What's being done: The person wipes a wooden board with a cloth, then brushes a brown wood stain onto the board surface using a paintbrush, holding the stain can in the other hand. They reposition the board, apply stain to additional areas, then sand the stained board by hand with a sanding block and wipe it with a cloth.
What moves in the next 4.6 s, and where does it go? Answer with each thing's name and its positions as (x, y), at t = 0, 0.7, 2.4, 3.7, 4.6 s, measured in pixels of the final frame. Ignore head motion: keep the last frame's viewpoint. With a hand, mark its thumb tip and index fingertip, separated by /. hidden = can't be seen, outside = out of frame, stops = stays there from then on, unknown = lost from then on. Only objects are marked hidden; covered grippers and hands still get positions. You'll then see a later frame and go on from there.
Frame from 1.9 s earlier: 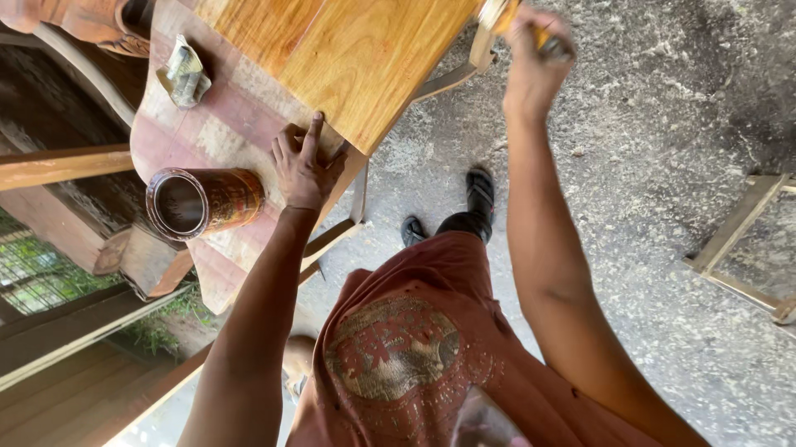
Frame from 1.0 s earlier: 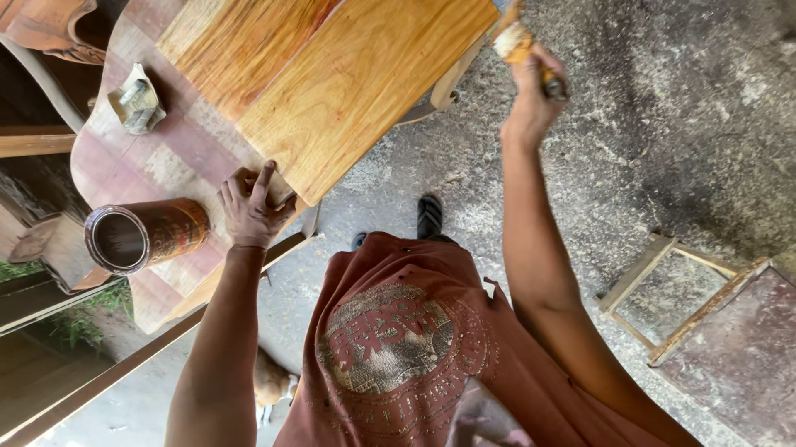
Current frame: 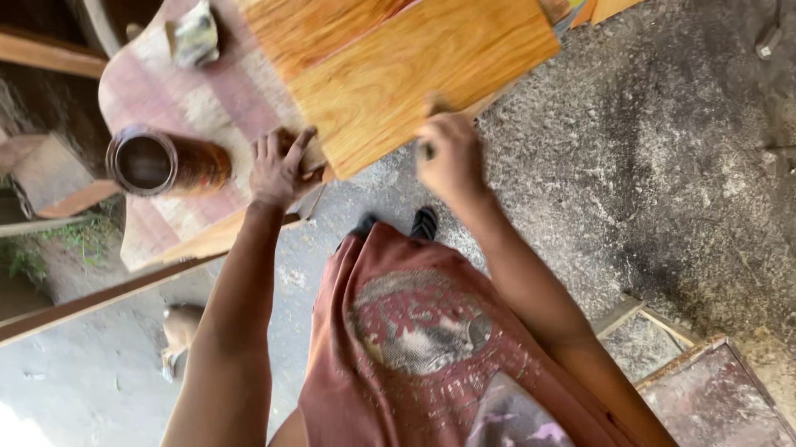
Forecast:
wooden board: (392, 60) (394, 25) outside (397, 23) (397, 23)
paintbrush: (432, 129) (433, 153) outside (174, 63) (110, 140)
can of wood stain: (168, 163) (168, 163) (168, 163) (158, 158) (130, 139)
left hand: (325, 170)/(316, 122) (349, 162)/(355, 158) (408, 71)/(432, 76) (251, 182)/(183, 184) (220, 138)/(143, 138)
right hand: (432, 134)/(432, 132) (451, 143)/(438, 134) outside (281, 107)/(277, 103) (320, 139)/(297, 119)

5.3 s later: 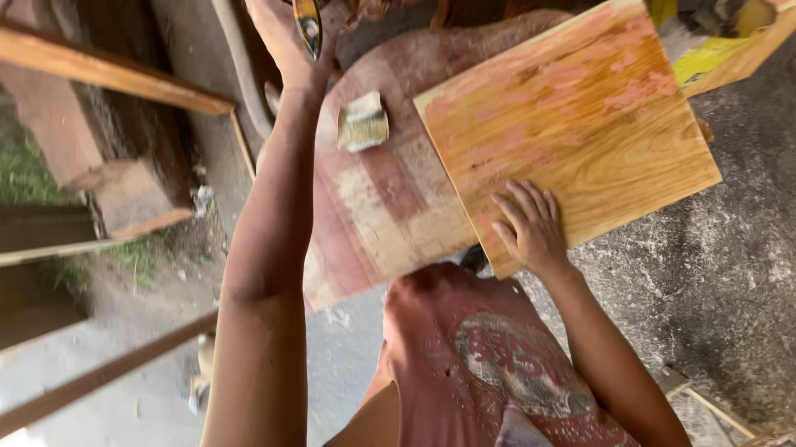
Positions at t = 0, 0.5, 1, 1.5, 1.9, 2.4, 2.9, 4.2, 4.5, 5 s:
wooden board: (568, 137) (568, 137) (568, 137) (568, 137) (568, 137) (568, 137) (573, 155) (564, 127) stops
paintbrush: (305, 17) outside outside outside outside hidden hidden hidden hidden hidden
can of wood stain: (326, 12) outside outside stops
curled grey-green sandpaper: (363, 123) (363, 123) (405, 147) (434, 182) (415, 187) (416, 188) (412, 179) stops
folded reddish sandpaper: hidden hidden hidden (458, 182) (537, 214) (536, 231) (509, 263) (539, 167) (568, 139) (735, 213)
right hand: (493, 223)/(494, 191) (496, 228)/(498, 202) (469, 222)/(489, 182) (472, 208)/(491, 183) (524, 212)/(537, 209) (527, 235)/(535, 246) (516, 312)/(514, 250) (555, 165)/(550, 139) (573, 136)/(580, 114) (728, 207)/(732, 189)

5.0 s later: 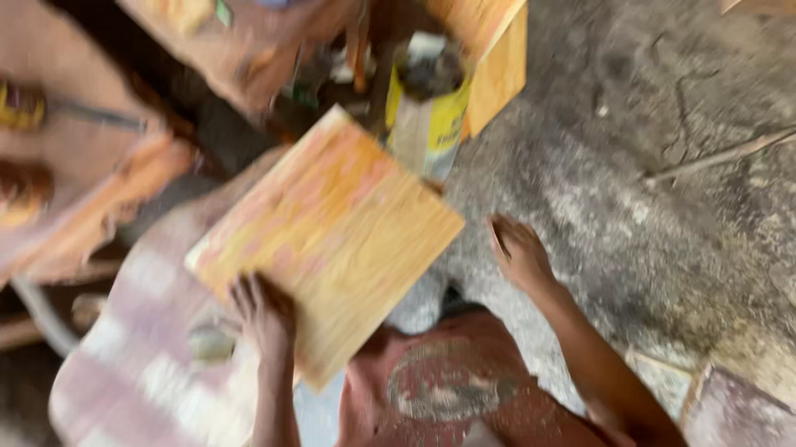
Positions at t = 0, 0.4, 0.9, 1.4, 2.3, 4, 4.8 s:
folded reddish sandpaper: (498, 236) (583, 199) (699, 131) (744, 3) outside outside outside
left hand: (278, 282)/(254, 266) (421, 180)/(414, 183) (583, 123)/(580, 123) (608, 24)/(600, 33) outside outside unknown
right hand: (490, 234)/(486, 218) (582, 204)/(589, 209) (692, 136)/(701, 145) (738, 7)/(744, 7) outside outside outside

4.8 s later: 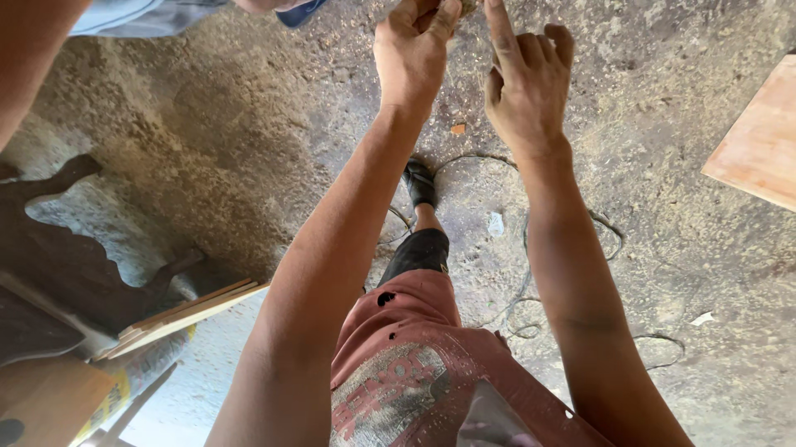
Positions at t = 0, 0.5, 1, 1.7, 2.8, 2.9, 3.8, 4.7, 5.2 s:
folded reddish sandpaper: (500, 62) (490, 58) (479, 62) (251, 323) outside outside outside outside outside
right hand: (498, 44)/outside (492, 49)/outside (461, 35)/outside (251, 332)/(232, 333) outside outside outside outside outside

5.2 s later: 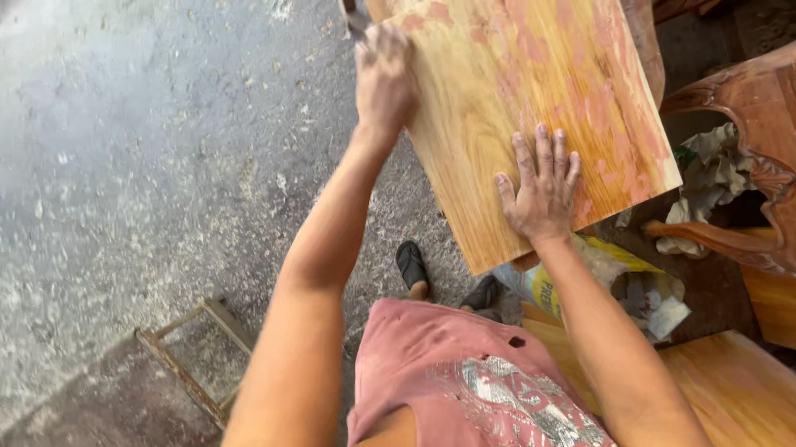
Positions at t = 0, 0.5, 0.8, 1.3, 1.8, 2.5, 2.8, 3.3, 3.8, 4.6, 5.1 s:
folded reddish sandpaper: (384, 45) (410, 111) (425, 113) (408, 27) (412, 44) (416, 16) (425, 25) (456, 64) (433, 9) (476, 79) (482, 43)
left hand: (418, 92)/(417, 56) (415, 97)/(416, 60) (422, 102)/(425, 62) (423, 72)/(420, 29) (423, 73)/(430, 27) (434, 73)/(451, 25) (447, 60)/(457, 19) (453, 59)/(455, 13) (452, 49)/(449, 10) (480, 82)/(502, 53) (482, 59)/(493, 23)
right hand: (501, 177)/(520, 133) (499, 179)/(519, 136) (499, 179)/(519, 135) (498, 179)/(518, 134) (496, 180)/(517, 137) (499, 173)/(520, 130) (502, 169)/(522, 123) (501, 170)/(522, 124) (502, 168)/(523, 123) (518, 162)/(527, 127) (518, 162)/(527, 129)

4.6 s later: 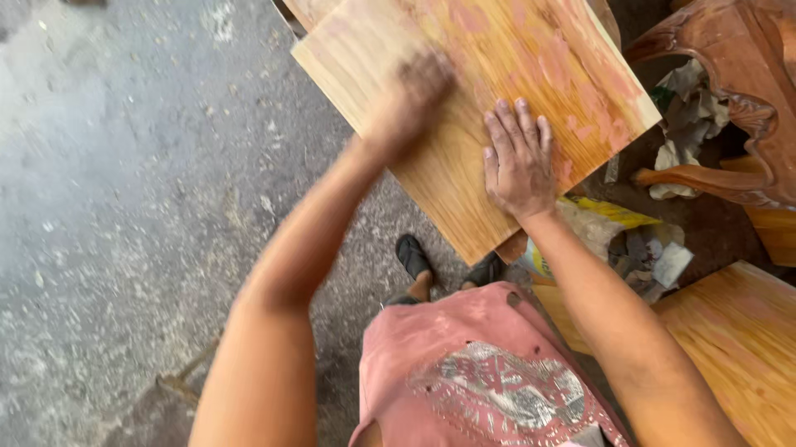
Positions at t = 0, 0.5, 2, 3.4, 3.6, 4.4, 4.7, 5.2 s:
wooden board: (476, 87) (476, 87) (484, 83) (466, 105) stops
folded reddish sandpaper: (427, 75) (424, 37) (408, 120) (398, 42) (524, 201) (416, 138) (525, 217) (457, 127)
left hand: (431, 77)/(447, 43) (428, 53)/(430, 13) (398, 120)/(411, 79) (355, 22)/outside (356, 23)/outside outside outside outside
right hand: (488, 150)/(490, 113) (488, 150)/(489, 115) (505, 140)/(517, 112) (390, 54)/(397, 26) (500, 148)/(497, 148) (400, 142)/(434, 126) (498, 182)/(527, 181) (470, 139)/(496, 126)

